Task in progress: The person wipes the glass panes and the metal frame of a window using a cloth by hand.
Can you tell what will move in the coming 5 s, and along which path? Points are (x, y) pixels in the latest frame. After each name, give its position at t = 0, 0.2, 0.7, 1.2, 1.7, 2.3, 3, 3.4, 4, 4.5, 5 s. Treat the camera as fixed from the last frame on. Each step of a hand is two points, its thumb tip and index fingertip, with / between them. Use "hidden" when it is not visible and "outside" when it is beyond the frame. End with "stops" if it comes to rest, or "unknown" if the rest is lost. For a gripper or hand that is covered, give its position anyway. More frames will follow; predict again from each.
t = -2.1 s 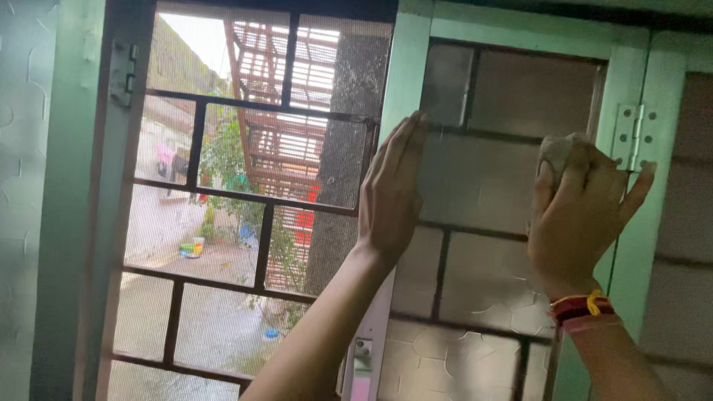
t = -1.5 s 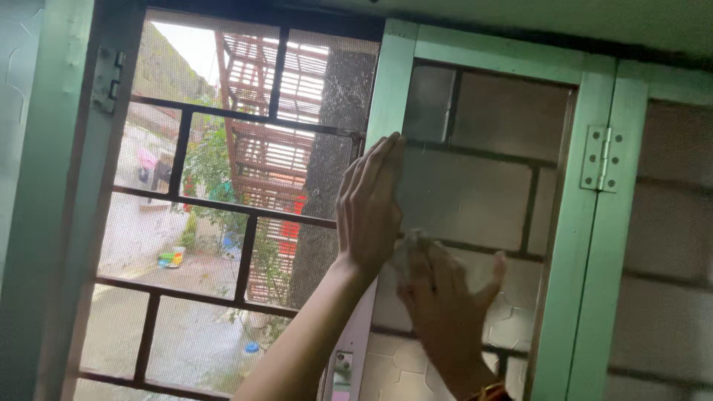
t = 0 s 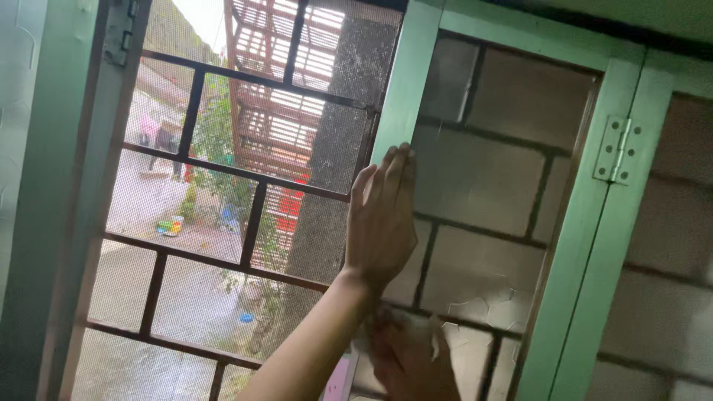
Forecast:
grey-green wiping cloth: (399, 330) (395, 307) (449, 61) (548, 125) (509, 147) (450, 183) (448, 212) (449, 61) (402, 288) (468, 69) (524, 209)
left hand: (394, 201)/(406, 151) (393, 201)/(407, 154) (385, 192)/(405, 151) (403, 200)/(404, 153) (401, 204)/(406, 154) (389, 202)/(400, 152) (383, 204)/(399, 153) (383, 199)/(402, 150) (409, 207)/(397, 155) (409, 204)/(403, 158) (401, 204)/(403, 164)
right hand: (402, 329)/(402, 303) (395, 340)/(386, 308) (447, 78)/(457, 43) (533, 151)/(544, 132) (497, 181)/(497, 153) (458, 206)/(448, 196) (457, 226)/(443, 210) (448, 78)/(456, 43) (421, 298)/(391, 277) (480, 85)/(476, 51) (535, 236)/(522, 201)

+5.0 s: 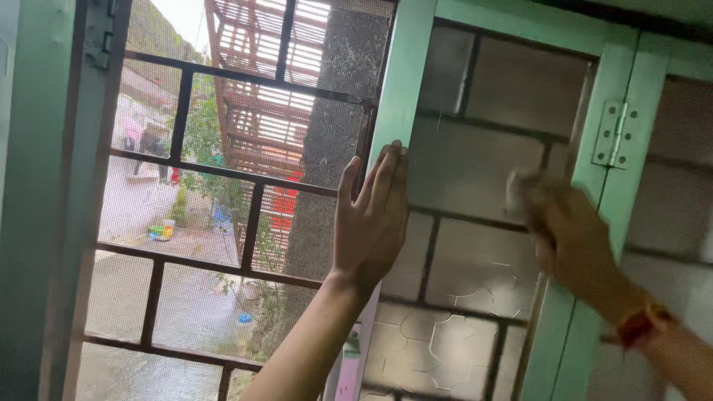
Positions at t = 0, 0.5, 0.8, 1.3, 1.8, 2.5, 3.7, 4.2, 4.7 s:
grey-green wiping cloth: (520, 194) (538, 148) (443, 214) (421, 230) (389, 335) (397, 332) hidden hidden hidden
left hand: (399, 194)/(399, 154) (397, 192)/(399, 154) (392, 206)/(395, 166) (381, 221)/(395, 173) (354, 259)/(386, 203) (375, 324)/(374, 277) (567, 314)/(566, 252) (585, 158)/(601, 123) unknown
right hand: (532, 219)/(518, 186) (531, 171)/(529, 148) (445, 234)/(436, 218) (429, 238)/(416, 220) (394, 359)/(386, 330) (393, 362)/(391, 332) (490, 283)/(557, 264) (494, 160)/(578, 118) (460, 99)/(502, 65)

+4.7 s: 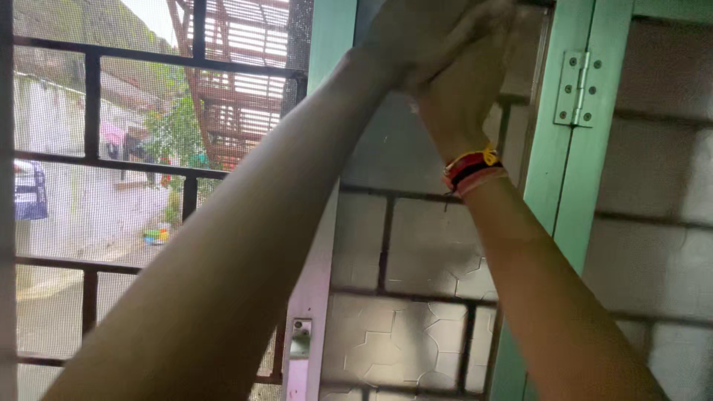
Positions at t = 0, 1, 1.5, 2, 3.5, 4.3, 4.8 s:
grey-green wiping cloth: hidden hidden hidden hidden (434, 314) (345, 283) (348, 372)
right hand: (409, 64)/(450, 22) (408, 294)/(436, 244) (475, 153)/(537, 103) (493, 94)/(531, 31) (432, 362)/(471, 337) (333, 305)/(344, 265) (328, 396)/(347, 361)

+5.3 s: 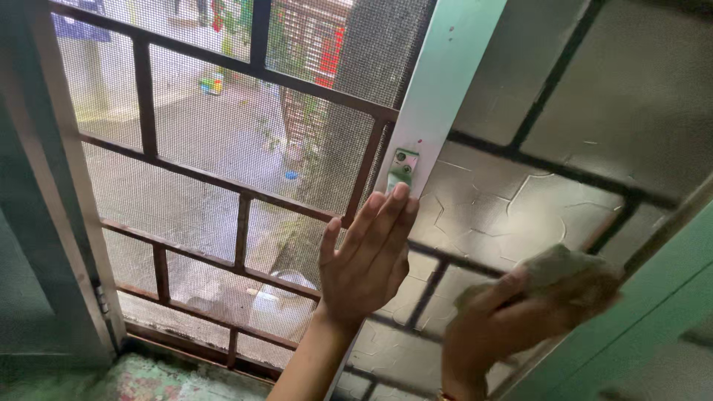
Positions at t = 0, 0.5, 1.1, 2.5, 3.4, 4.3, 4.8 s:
grey-green wiping cloth: (551, 274) (497, 264) (642, 133) (350, 385) (374, 339) (463, 381) (467, 306)
left hand: (398, 237)/(409, 196) (396, 247)/(410, 198) (390, 246)/(409, 197) (352, 302)/(346, 266) (347, 306)/(344, 269) (345, 315)/(344, 283) (343, 316)/(343, 282)
right hand: (520, 272)/(587, 273) (474, 272)/(528, 249) (655, 99)/(633, 113) outside/(345, 377) (370, 359)/(375, 329) (458, 396)/(470, 366) (465, 332)/(481, 295)

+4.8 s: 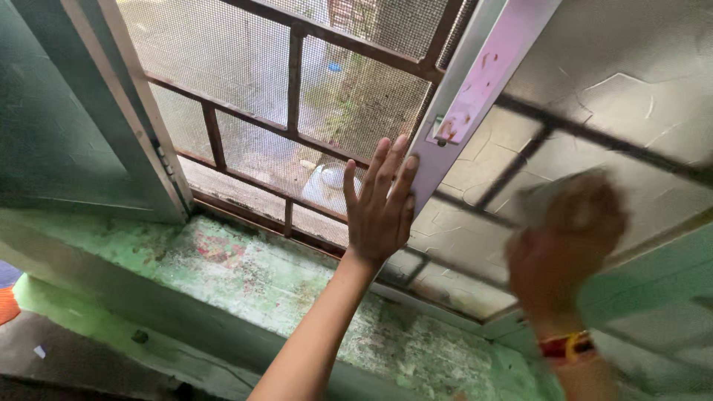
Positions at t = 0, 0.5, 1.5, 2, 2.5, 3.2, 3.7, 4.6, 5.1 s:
grey-green wiping cloth: (555, 198) (501, 230) (406, 295) (575, 242) (476, 246) outside (417, 277) (431, 236) outside
left hand: (408, 195)/(411, 157) (405, 193)/(411, 156) (407, 193)/(410, 157) (406, 197)/(408, 160) (406, 198)/(408, 160) (405, 198)/(409, 161) (405, 204)/(406, 169) (398, 195)/(390, 156) unknown
right hand: (542, 227)/(581, 185) (499, 248)/(506, 210) (421, 323)/(401, 291) (571, 268)/(601, 221) (496, 270)/(482, 223) (679, 65)/outside (441, 295)/(417, 268) (434, 258)/(423, 228) (580, 34)/outside

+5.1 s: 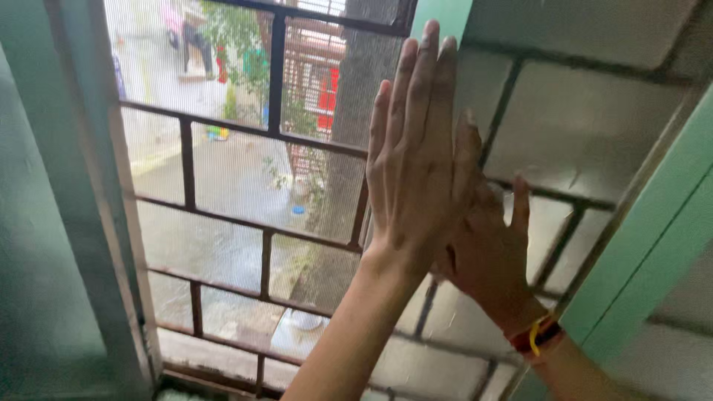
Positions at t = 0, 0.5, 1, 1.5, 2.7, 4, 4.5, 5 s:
grey-green wiping cloth: (435, 206) outside outside (614, 168) outside (450, 206) (566, 102) (411, 287)
left hand: (465, 118)/(440, 54) (522, 27)/outside (521, 35)/outside (518, 35)/outside (417, 46)/outside (407, 72)/outside (409, 81)/outside (401, 131)/(438, 43)
right hand: (420, 233)/(436, 176) outside outside (596, 184)/(644, 144) (547, 20)/outside (444, 234)/(462, 184) (542, 124)/(606, 66) (398, 314)/(401, 281)

